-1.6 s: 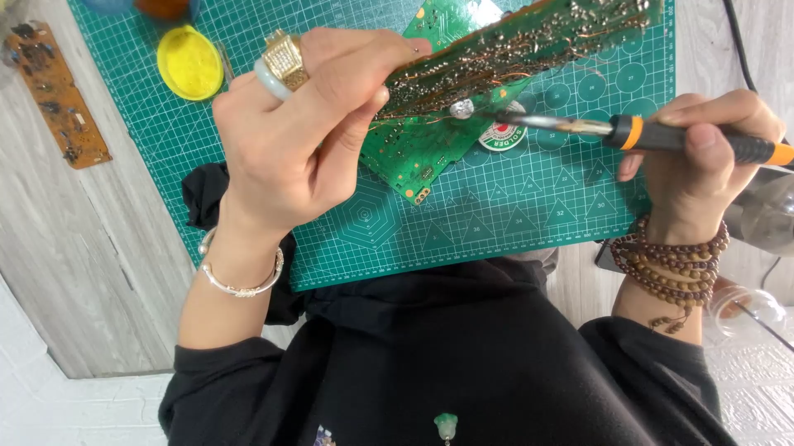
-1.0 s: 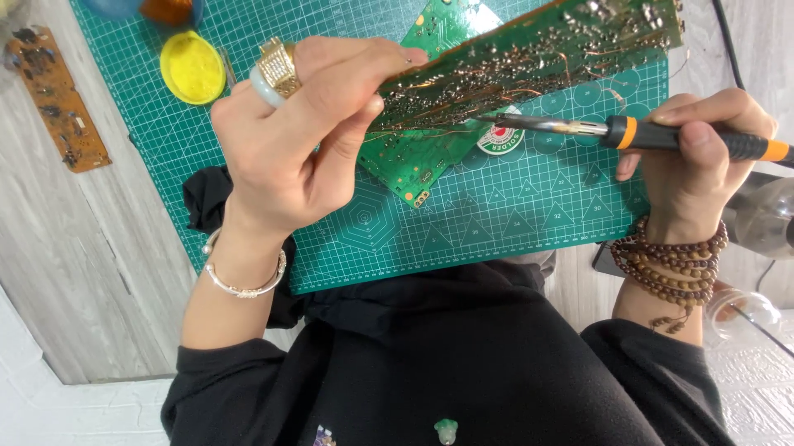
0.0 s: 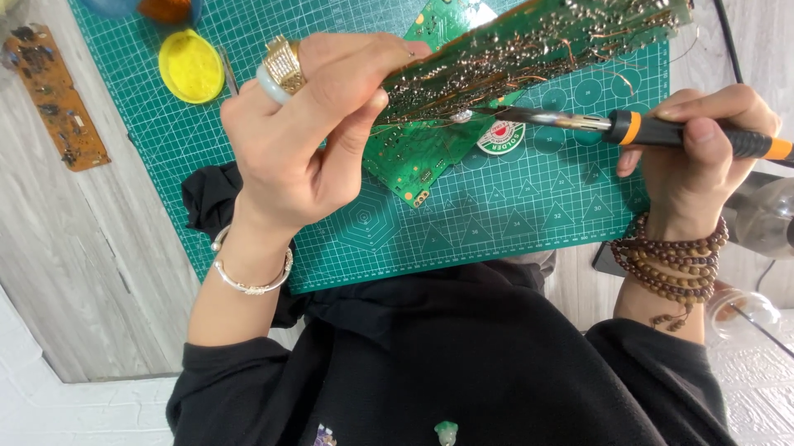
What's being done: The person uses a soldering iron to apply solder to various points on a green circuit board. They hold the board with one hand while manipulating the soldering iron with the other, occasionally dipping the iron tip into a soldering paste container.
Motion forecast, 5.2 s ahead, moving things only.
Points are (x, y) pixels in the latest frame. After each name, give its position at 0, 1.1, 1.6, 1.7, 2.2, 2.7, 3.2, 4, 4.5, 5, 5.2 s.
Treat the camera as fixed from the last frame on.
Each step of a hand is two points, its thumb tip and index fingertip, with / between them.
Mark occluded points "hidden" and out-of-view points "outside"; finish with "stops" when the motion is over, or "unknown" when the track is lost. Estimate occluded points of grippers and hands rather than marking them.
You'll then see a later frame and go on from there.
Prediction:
large green circuit board with copper wires: (531, 57) (534, 51) (534, 53) (536, 56) (565, 66) (590, 85) (593, 86) (321, 65) (268, 100) (289, 95) (293, 97)
black and orange soldering iron: (639, 129) (628, 129) (625, 131) (627, 132) (627, 133) (625, 134) (622, 132) (622, 132) (630, 138) (636, 144) (623, 139)
left hand: (369, 83)/(405, 56) (384, 75)/(424, 49) (384, 71)/(431, 50) (386, 73)/(433, 52) (405, 90)/(453, 79) (420, 115)/(469, 95) (422, 118)/(471, 98) (179, 114)/(189, 73) (162, 152)/(174, 130) (197, 171)/(205, 147) (203, 169)/(215, 145)
right hand: (687, 113)/(669, 122) (673, 120)/(654, 121) (669, 126)/(651, 121) (672, 126)/(654, 121) (673, 126)/(657, 127) (667, 127)/(648, 124) (664, 125)/(648, 123) (662, 119)/(640, 124) (679, 131)/(651, 136) (683, 135)/(653, 140) (665, 126)/(646, 138)

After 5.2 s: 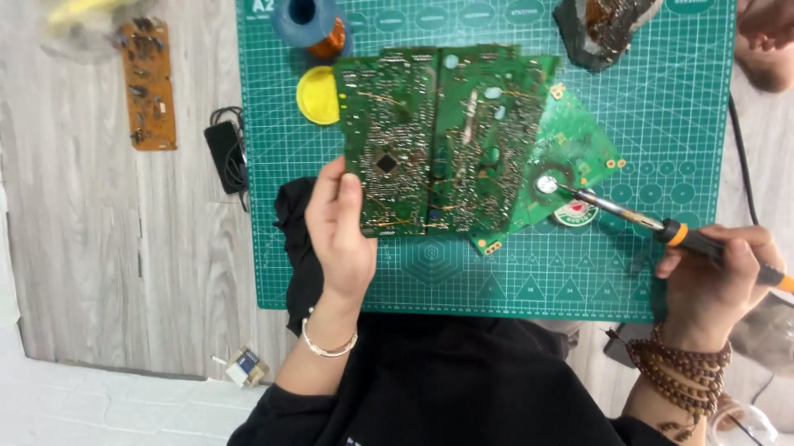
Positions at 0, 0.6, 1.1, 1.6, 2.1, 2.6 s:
large green circuit board with copper wires: (439, 142) (422, 138) (422, 141) (435, 146) (450, 152) (448, 141)
black and orange soldering iron: (687, 239) (683, 241) (690, 245) (700, 245) (711, 244) (718, 243)
left hand: (348, 180)/(356, 163) (343, 170)/(354, 155) (345, 172)/(352, 163) (348, 177)/(360, 161) (360, 179)/(377, 168) (370, 184)/(381, 163)
right hand: (728, 236)/(707, 243) (729, 236)/(704, 245) (735, 240)/(708, 249) (743, 238)/(715, 246) (766, 244)/(721, 238) (768, 254)/(735, 233)

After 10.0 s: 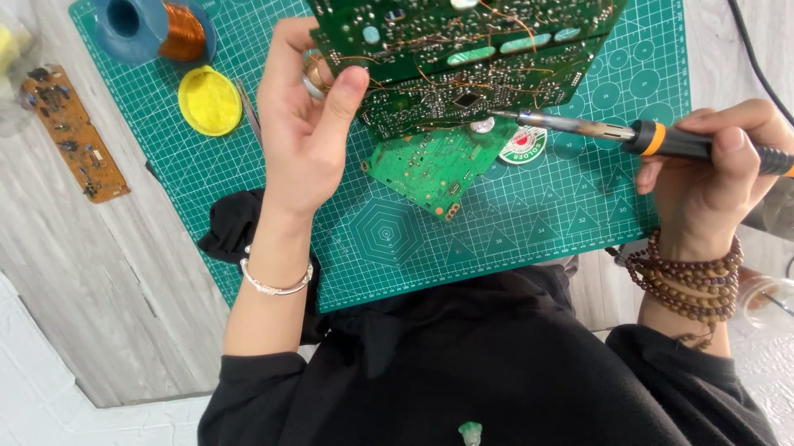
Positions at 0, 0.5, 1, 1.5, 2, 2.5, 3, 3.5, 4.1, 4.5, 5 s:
large green circuit board with copper wires: (469, 52) (502, 61) (476, 63) (425, 49) (382, 32) (382, 30) (370, 37) (362, 39) (318, 43) (289, 48) (280, 51)
black and orange soldering iron: (664, 140) (660, 145) (644, 145) (670, 148) (662, 144) (612, 130) (597, 129) (618, 128) (651, 152) (611, 110) (616, 110)
left hand: (359, 70)/(348, 54) (374, 98)/(365, 80) (366, 101)/(351, 86) (327, 67)/(309, 45) (300, 45)/(278, 38) (298, 47)/(276, 38) (296, 55)/(282, 41) (278, 57)/(250, 24) (227, 73)/(208, 59) (207, 91)/(182, 81) (207, 93)/(180, 91)
right hand: (722, 123)/(684, 136) (715, 130)/(683, 140) (696, 127)/(668, 139) (732, 130)/(691, 144) (720, 127)/(682, 143) (652, 122)/(635, 120) (633, 123)/(620, 118) (663, 124)/(648, 120) (704, 145)/(681, 145) (660, 104)/(644, 102) (665, 100)/(649, 100)

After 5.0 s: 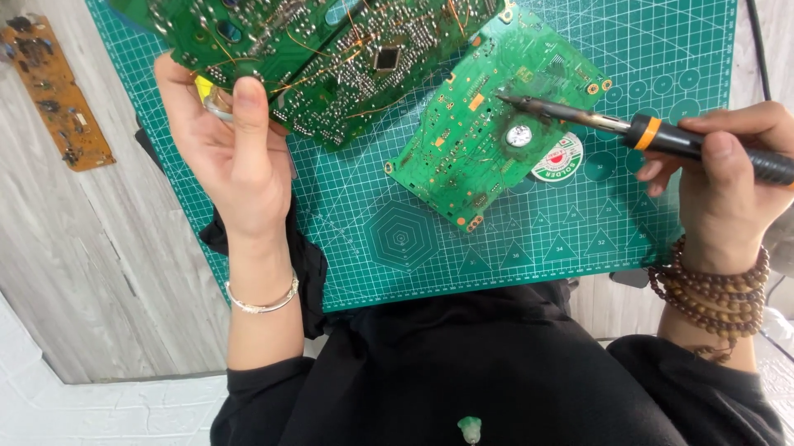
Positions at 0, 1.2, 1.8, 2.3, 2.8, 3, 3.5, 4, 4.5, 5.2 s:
large green circuit board with copper wires: (335, 40) (341, 46) (341, 48) (337, 48) (334, 50) (336, 50) (352, 58) (353, 61) stops
black and orange soldering iron: (660, 136) (696, 158) (703, 167) (651, 137) (656, 133) (651, 133) (645, 146) (657, 155) stops
left hand: (248, 78)/(218, 74) (254, 85)/(225, 76) (257, 87)/(226, 68) (257, 89)/(230, 82) (260, 95)/(236, 77) (264, 98)/(237, 76) (276, 101)/(252, 81) stops
right hand: (717, 134)/(694, 130) (757, 148)/(722, 150) (764, 152)/(727, 159) (705, 129)/(685, 131) (711, 125)/(690, 128) (709, 125)/(686, 127) (702, 141)/(678, 142) (713, 147)/(688, 151) (706, 152)/(683, 155) (711, 152)/(691, 152)

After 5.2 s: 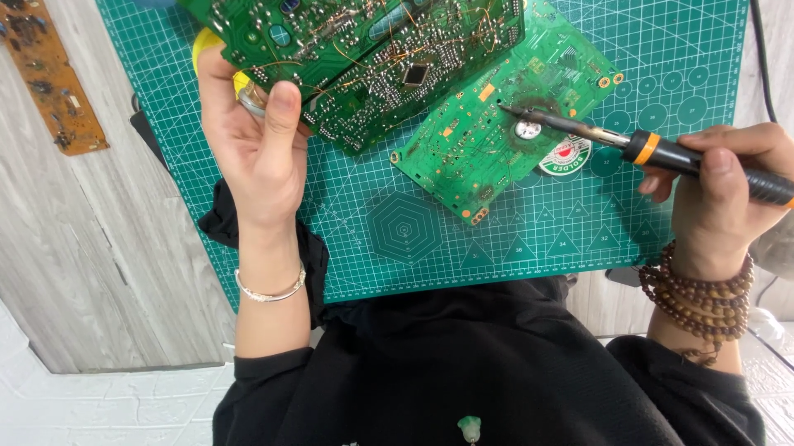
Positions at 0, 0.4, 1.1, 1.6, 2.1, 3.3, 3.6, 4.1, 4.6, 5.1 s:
large green circuit board with copper wires: (365, 47) (367, 50) (382, 50) (479, 37) (525, 49) (746, 59) (754, 71) (758, 78) stops
black and orange soldering iron: (659, 151) (692, 162) (706, 175) (730, 178) (700, 175) (743, 152) (746, 152) (748, 155) stops
left hand: (288, 83)/(262, 65) (286, 84)/(266, 62) (296, 85)/(275, 62) (364, 65)/(349, 40) (410, 61)/(392, 38) (530, 89)/(541, 72) (536, 97)/(551, 87) (537, 100)/(556, 88) (537, 102)/(551, 90) (535, 103)/(561, 84)
right hand: (718, 149)/(696, 149) (754, 159)/(718, 160) (768, 168)/(730, 173) outside/(750, 174) (774, 168)/(722, 169) outside/(771, 148) outside/(772, 147) outside/(775, 148) outside/(780, 150) outside/(774, 152)

